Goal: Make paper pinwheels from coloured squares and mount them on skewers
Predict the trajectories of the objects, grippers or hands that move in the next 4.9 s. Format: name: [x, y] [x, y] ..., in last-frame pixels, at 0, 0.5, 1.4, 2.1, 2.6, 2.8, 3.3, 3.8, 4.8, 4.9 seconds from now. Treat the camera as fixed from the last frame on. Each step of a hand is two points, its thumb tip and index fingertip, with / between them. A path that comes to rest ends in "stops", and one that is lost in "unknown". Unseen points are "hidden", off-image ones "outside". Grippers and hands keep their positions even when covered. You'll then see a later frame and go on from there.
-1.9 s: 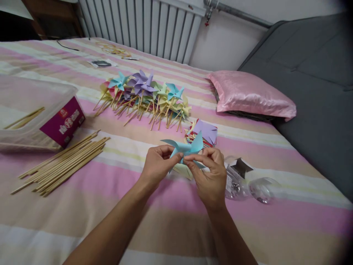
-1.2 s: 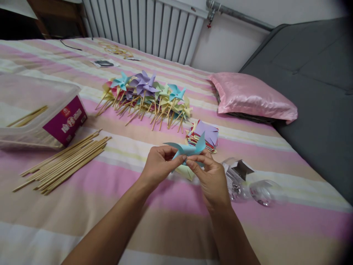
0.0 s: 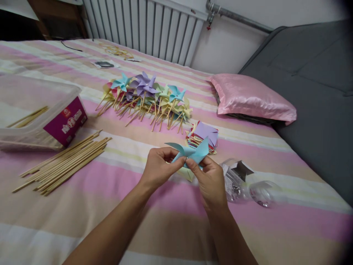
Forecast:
light blue paper pinwheel: [187, 155] [188, 156] [186, 157] [188, 159] [169, 189] [179, 215] [186, 230] [189, 224] [190, 217] [190, 216]
left hand: [187, 159]/[185, 163] [188, 159]/[186, 165] [189, 160]/[184, 163] [186, 159]/[186, 161] [140, 159]/[141, 161] [105, 225]/[109, 198] outside outside unknown
right hand: [187, 159]/[187, 154] [188, 158]/[189, 153] [194, 155]/[189, 152] [190, 159]/[190, 156] [167, 195]/[169, 187] [179, 221]/[183, 219] [187, 237]/[192, 235] [188, 228]/[192, 225] [189, 222]/[192, 217] [188, 221]/[192, 217]

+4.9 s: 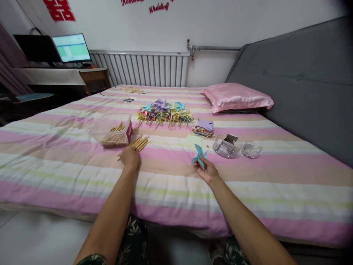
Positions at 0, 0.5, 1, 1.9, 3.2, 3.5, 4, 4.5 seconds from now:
light blue paper pinwheel: [200, 156] [200, 156] [200, 156] [198, 177] [204, 165] [199, 165] [196, 165] [188, 172]
wooden skewer: hidden hidden [146, 138] [177, 171] [173, 157] [170, 154] [173, 150] [176, 157]
left hand: [139, 150]/[138, 150] [137, 150]/[134, 151] [140, 147]/[139, 148] [176, 169]/[176, 170] [168, 152]/[164, 154] [169, 150]/[168, 150] [177, 153]/[178, 149] [173, 161]/[176, 158]
right hand: [199, 158]/[201, 157] [199, 157]/[201, 157] [199, 157]/[202, 158] [198, 178]/[196, 175] [205, 164]/[205, 161] [201, 164]/[199, 161] [196, 165]/[195, 163] [193, 169]/[191, 169]

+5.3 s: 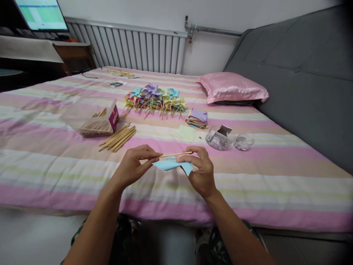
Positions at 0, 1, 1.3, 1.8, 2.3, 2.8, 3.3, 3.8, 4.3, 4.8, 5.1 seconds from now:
light blue paper pinwheel: [174, 164] [175, 163] [175, 162] [175, 162] [175, 162] [175, 162] [175, 162] [177, 160] [185, 147] [187, 139] [187, 139]
wooden skewer: [168, 155] [167, 157] [166, 157] [166, 157] [166, 157] [166, 157] [165, 157] [166, 159] [171, 152] [174, 150] [175, 149]
left hand: [159, 159]/[165, 155] [158, 159]/[165, 156] [159, 159]/[165, 157] [158, 159]/[165, 157] [157, 158]/[162, 158] [158, 158]/[161, 160] [158, 160]/[160, 161] [160, 162]/[160, 164] [161, 159]/[163, 161] [167, 159]/[167, 162] [166, 159]/[166, 163]
right hand: [181, 162]/[178, 160] [183, 162]/[179, 159] [183, 162]/[179, 160] [183, 162]/[179, 160] [183, 163]/[179, 160] [182, 162]/[179, 160] [183, 161]/[180, 161] [185, 160]/[189, 160] [193, 151]/[203, 140] [191, 149]/[189, 149] [190, 151]/[188, 155]

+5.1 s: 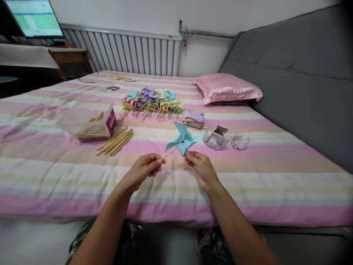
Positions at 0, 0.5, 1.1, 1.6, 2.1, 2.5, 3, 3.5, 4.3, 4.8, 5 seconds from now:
light blue paper pinwheel: [183, 141] [179, 143] [190, 145] [188, 142] [188, 144] [188, 140] [186, 145] [185, 141] [191, 150] [191, 155] [188, 151]
wooden skewer: [172, 151] [167, 149] [181, 151] [179, 150] [179, 150] [179, 148] [177, 147] [173, 151] [177, 159] [178, 163] [176, 160]
left hand: [163, 161]/[163, 165] [160, 158]/[159, 161] [168, 161]/[170, 161] [169, 161]/[169, 161] [167, 160]/[168, 160] [167, 159]/[167, 159] [161, 156]/[162, 155] [167, 160]/[168, 162] [170, 167]/[171, 169] [170, 170]/[171, 174] [170, 168]/[170, 171]
right hand: [186, 153]/[185, 156] [189, 152]/[191, 151] [193, 149]/[195, 155] [196, 147]/[195, 146] [197, 148]/[198, 147] [190, 150]/[192, 151] [211, 144]/[203, 142] [202, 146]/[200, 142] [199, 145]/[203, 144] [198, 146]/[202, 148] [202, 144]/[203, 148]

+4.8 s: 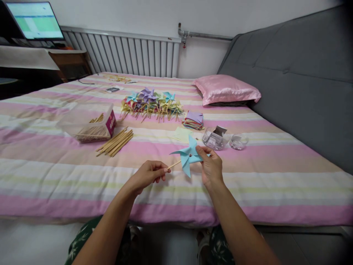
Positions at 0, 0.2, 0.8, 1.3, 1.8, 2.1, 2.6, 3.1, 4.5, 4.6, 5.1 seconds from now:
light blue paper pinwheel: [190, 155] [187, 151] [185, 146] [190, 149] [190, 150] [190, 148] [169, 130] [165, 130] [168, 131] stops
wooden skewer: [177, 163] [175, 160] [174, 157] [179, 161] [179, 162] [179, 160] [165, 149] [165, 149] [167, 150] stops
left hand: [169, 170]/[170, 174] [169, 168]/[169, 171] [169, 166]/[169, 168] [174, 170]/[174, 173] [176, 171]/[174, 176] [175, 169]/[174, 173] [168, 158]/[169, 160] [168, 159]/[169, 159] [171, 162]/[171, 161] stops
right hand: [197, 146]/[201, 148] [201, 144]/[202, 148] [192, 148]/[192, 148] [190, 150]/[191, 150] [190, 150]/[192, 150] [191, 148]/[191, 147] [183, 154]/[183, 155] [166, 171]/[163, 167] [164, 174]/[165, 173] stops

